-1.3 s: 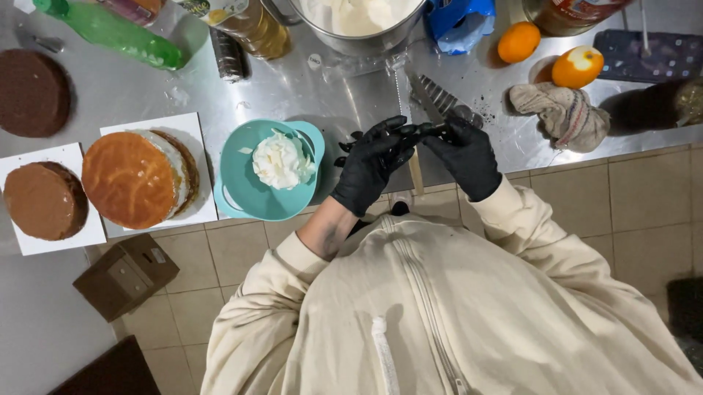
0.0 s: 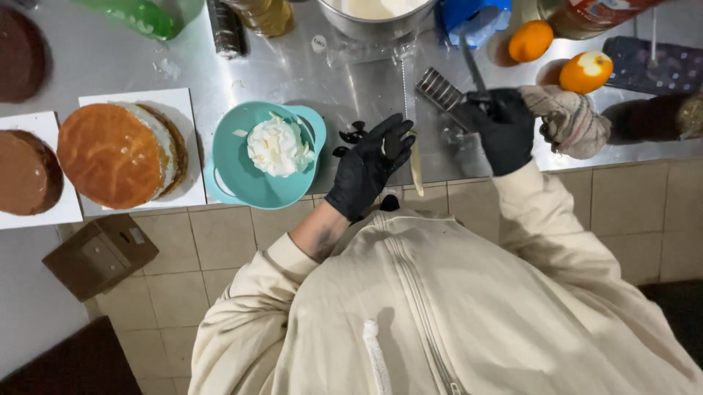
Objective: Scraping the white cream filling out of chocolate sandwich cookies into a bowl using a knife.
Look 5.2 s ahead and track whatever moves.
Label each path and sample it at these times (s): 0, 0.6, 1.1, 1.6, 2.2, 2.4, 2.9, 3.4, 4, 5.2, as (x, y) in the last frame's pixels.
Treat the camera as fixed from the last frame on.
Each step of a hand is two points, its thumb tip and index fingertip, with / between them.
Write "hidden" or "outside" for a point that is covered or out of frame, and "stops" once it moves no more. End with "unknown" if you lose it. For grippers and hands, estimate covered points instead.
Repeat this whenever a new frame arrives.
small kitchen knife: (476, 77) (392, 108) (388, 131) (386, 131) (335, 134) (327, 134) (343, 118) (494, 12) (328, 123) (280, 141)
chocolate sandwich cookie with white cream: (390, 145) (390, 138) (366, 137) (372, 141) (349, 139) (327, 142) (285, 139) (298, 144) (309, 140) (287, 145)
left hand: (382, 148)/(399, 118) (386, 142)/(389, 121) (365, 145)/(363, 121) (369, 147)/(367, 125) (349, 151)/(348, 139) (332, 150)/(330, 135) (273, 144)/(287, 128) (282, 145)/(297, 129) (296, 146)/(307, 127) (277, 157)/(278, 140)
right hand: (464, 109)/(477, 95) (395, 156)/(406, 123) (410, 149)/(402, 136) (383, 158)/(387, 145) (355, 160)/(349, 138) (341, 158)/(336, 136) (357, 138)/(360, 132) (490, 43)/(505, 38) (329, 159)/(349, 135) (292, 162)/(304, 147)

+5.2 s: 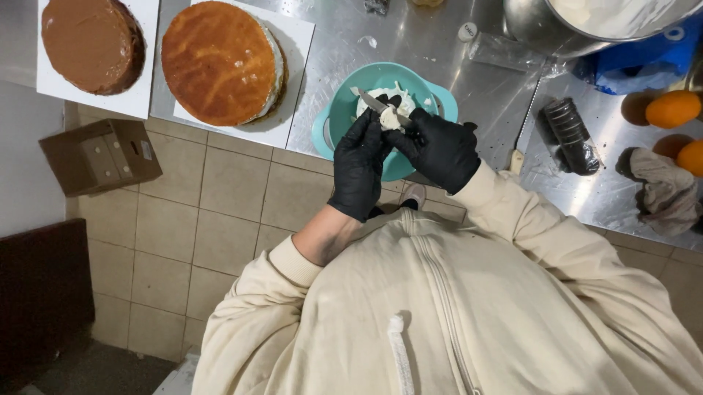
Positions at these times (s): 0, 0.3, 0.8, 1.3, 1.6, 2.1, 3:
small kitchen knife: (386, 111) (399, 108) (461, 111) (646, 71) (593, 117) (553, 146) (564, 153)
chocolate sandwich cookie with white cream: (389, 117) (358, 103) (438, 127) hidden hidden hidden hidden
left hand: (374, 126)/(378, 109) (361, 114)/(355, 86) (429, 133)/(437, 107) (442, 116)/(453, 103) (436, 115)/(445, 98) (417, 138)/(447, 114) (462, 120)/(466, 110)
right hand: (391, 138)/(407, 127) (398, 135)/(416, 121) (447, 136)/(463, 132) (623, 95)/(641, 88) (575, 134)/(585, 127) (538, 158)/(549, 150) (547, 170)/(554, 167)

